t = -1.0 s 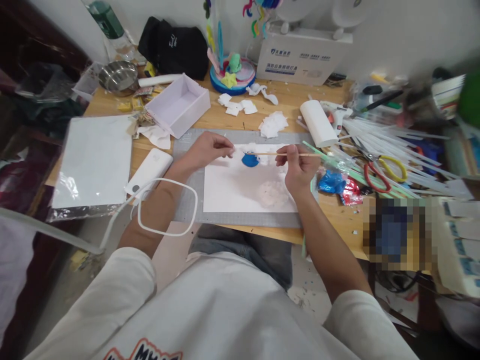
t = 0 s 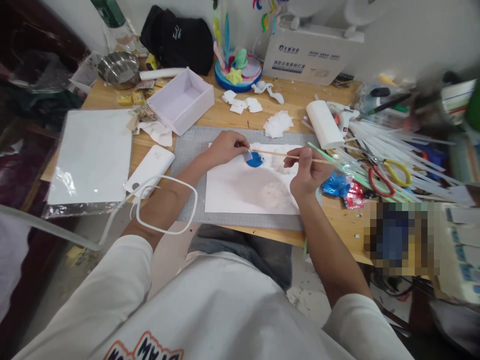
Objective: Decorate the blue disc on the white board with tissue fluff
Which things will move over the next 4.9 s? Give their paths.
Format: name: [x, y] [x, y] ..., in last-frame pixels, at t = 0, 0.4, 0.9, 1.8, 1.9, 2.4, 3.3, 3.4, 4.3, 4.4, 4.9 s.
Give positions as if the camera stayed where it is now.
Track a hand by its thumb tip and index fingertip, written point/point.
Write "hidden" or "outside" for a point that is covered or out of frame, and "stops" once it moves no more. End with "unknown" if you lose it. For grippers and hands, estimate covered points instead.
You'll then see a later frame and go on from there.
thin wooden skewer: [293, 157] [282, 162] [277, 160] [267, 139] [268, 140] [248, 123] [264, 111] [305, 109] [324, 147] [323, 147] [315, 149]
left hand: [245, 150]/[248, 151] [246, 149]/[249, 150] [246, 148]/[249, 150] [247, 149]/[251, 151] [247, 149]/[250, 151] [241, 145]/[246, 149] [244, 151]/[248, 148] [244, 149]/[249, 147] [267, 130]/[271, 132] [267, 130]/[272, 132] [258, 120]/[262, 121]
right hand: [304, 148]/[286, 156] [279, 155]/[269, 163] [273, 153]/[265, 162] [255, 131]/[264, 150] [254, 132]/[264, 151] [232, 115]/[256, 131] [267, 61]/[271, 104] [335, 60]/[304, 107] [373, 133]/[328, 146] [372, 134]/[327, 146] [346, 133]/[310, 147]

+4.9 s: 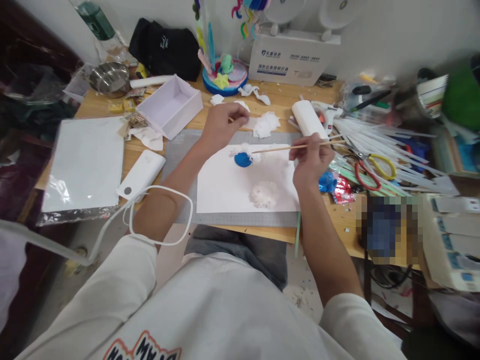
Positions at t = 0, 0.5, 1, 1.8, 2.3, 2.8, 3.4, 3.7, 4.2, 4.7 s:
thin wooden skewer: [298, 147] [280, 148] [281, 155] [275, 156] [247, 123] [311, 129] [306, 143] [305, 143] [289, 146] [283, 145]
small white tissue piece: [248, 123] [239, 162] [242, 158] [243, 155] [241, 150] hidden hidden hidden hidden hidden
small white tissue piece: hidden hidden hidden hidden hidden hidden hidden [263, 126] [235, 150] [242, 156]
left hand: [244, 122]/[248, 123] [238, 158]/[240, 160] [239, 152]/[241, 152] [239, 151]/[242, 151] [234, 151]/[239, 149] [241, 142]/[242, 144] [257, 136]/[262, 136] [257, 126]/[262, 128] [236, 145]/[235, 144] [237, 156]/[238, 156]
right hand: [323, 131]/[294, 146] [287, 137]/[274, 148] [299, 143]/[279, 153] [275, 147]/[266, 158] [233, 117]/[251, 132] [288, 116]/[279, 134] [341, 126]/[304, 144] [340, 126]/[306, 144] [289, 132]/[274, 147] [291, 130]/[277, 145]

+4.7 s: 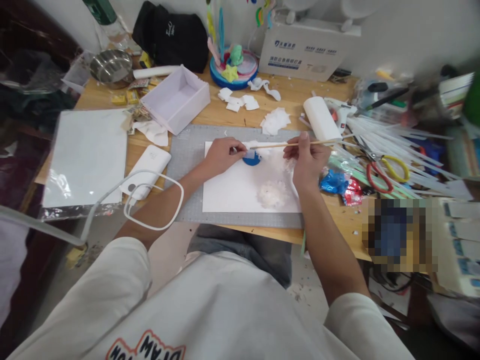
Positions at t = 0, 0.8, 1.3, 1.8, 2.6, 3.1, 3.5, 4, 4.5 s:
thin wooden skewer: [295, 144] [285, 154] [257, 120] [312, 103] [322, 142] [306, 147] [291, 148] [294, 147] [296, 147]
left hand: [244, 154]/[245, 154] [244, 151]/[245, 151] [238, 146]/[242, 146] [242, 150]/[244, 151] [257, 133]/[264, 133] [252, 116]/[259, 120] [240, 150]/[244, 151] [243, 156]/[251, 151] [243, 155]/[248, 149]
right hand: [306, 128]/[288, 143] [288, 147]/[275, 156] [246, 109]/[263, 130] [325, 67]/[297, 112] [361, 130]/[318, 144] [324, 129]/[295, 148] [303, 133]/[286, 147] stops

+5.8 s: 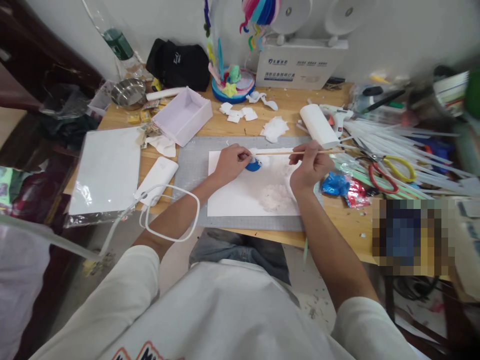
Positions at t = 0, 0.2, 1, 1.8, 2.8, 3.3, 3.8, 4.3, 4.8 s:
thin wooden skewer: [299, 153] [293, 159] [286, 158] [330, 112] [317, 148] [318, 148] [317, 147] [318, 147] [302, 153]
small white tissue piece: hidden hidden hidden hidden hidden hidden hidden [264, 127] [251, 153]
left hand: [248, 159]/[250, 159] [249, 159]/[251, 159] [248, 158]/[250, 160] [244, 155]/[250, 153] [276, 124]/[278, 129] [282, 129]/[278, 126] [280, 119]/[281, 123] [262, 128]/[261, 127] [247, 155]/[251, 150]
right hand: [314, 140]/[291, 152] [302, 148]/[283, 158] [288, 149]/[276, 159] [334, 92]/[303, 123] [349, 132]/[312, 148] [347, 132]/[311, 147] [346, 130]/[311, 148] [349, 131]/[314, 148] [317, 137]/[291, 153]

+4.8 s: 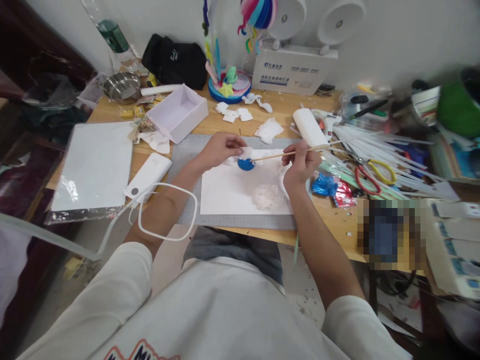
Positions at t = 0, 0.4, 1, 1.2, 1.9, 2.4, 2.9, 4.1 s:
thin wooden skewer: [294, 153] [297, 150] [293, 153] [290, 152] [290, 154] [289, 154] [285, 158] [256, 127]
small white tissue piece: [246, 152] [270, 125] [238, 146] [243, 173] [245, 167] [248, 160] [249, 159] [249, 153]
left hand: [242, 153]/[246, 149] [262, 126]/[270, 122] [238, 142]/[238, 141] [243, 168]/[242, 169] [246, 162]/[247, 163] [249, 155]/[249, 155] [250, 153]/[250, 154] [244, 152]/[250, 153]
right hand: [308, 137]/[284, 153] [317, 135]/[288, 152] [305, 139]/[281, 153] [300, 139]/[279, 152] [299, 142]/[279, 153] [299, 143]/[281, 154] [291, 151]/[274, 159] [247, 120]/[259, 140]

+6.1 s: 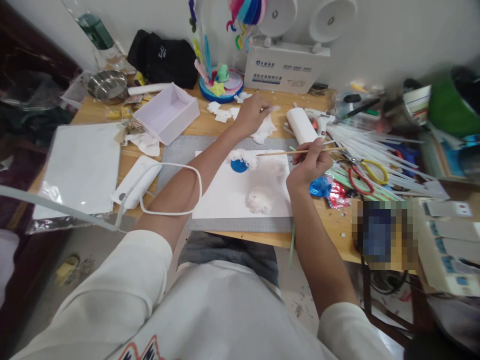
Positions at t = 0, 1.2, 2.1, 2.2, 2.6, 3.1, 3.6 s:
thin wooden skewer: [301, 152] [282, 157] [280, 157] [280, 157] [280, 157] [281, 157] [275, 163]
small white tissue piece: [275, 109] [244, 104] [240, 165] [240, 165] [243, 161] stops
left hand: [272, 107]/[270, 117] [240, 105]/[244, 106] [235, 163]/[238, 164] [237, 163]/[240, 164] [242, 159]/[244, 159] stops
right hand: [327, 137]/[294, 152] [290, 145]/[272, 158] [289, 146]/[272, 157] [288, 146]/[272, 157] [290, 146]/[273, 157] [292, 146]/[274, 157] [276, 156]/[265, 164]

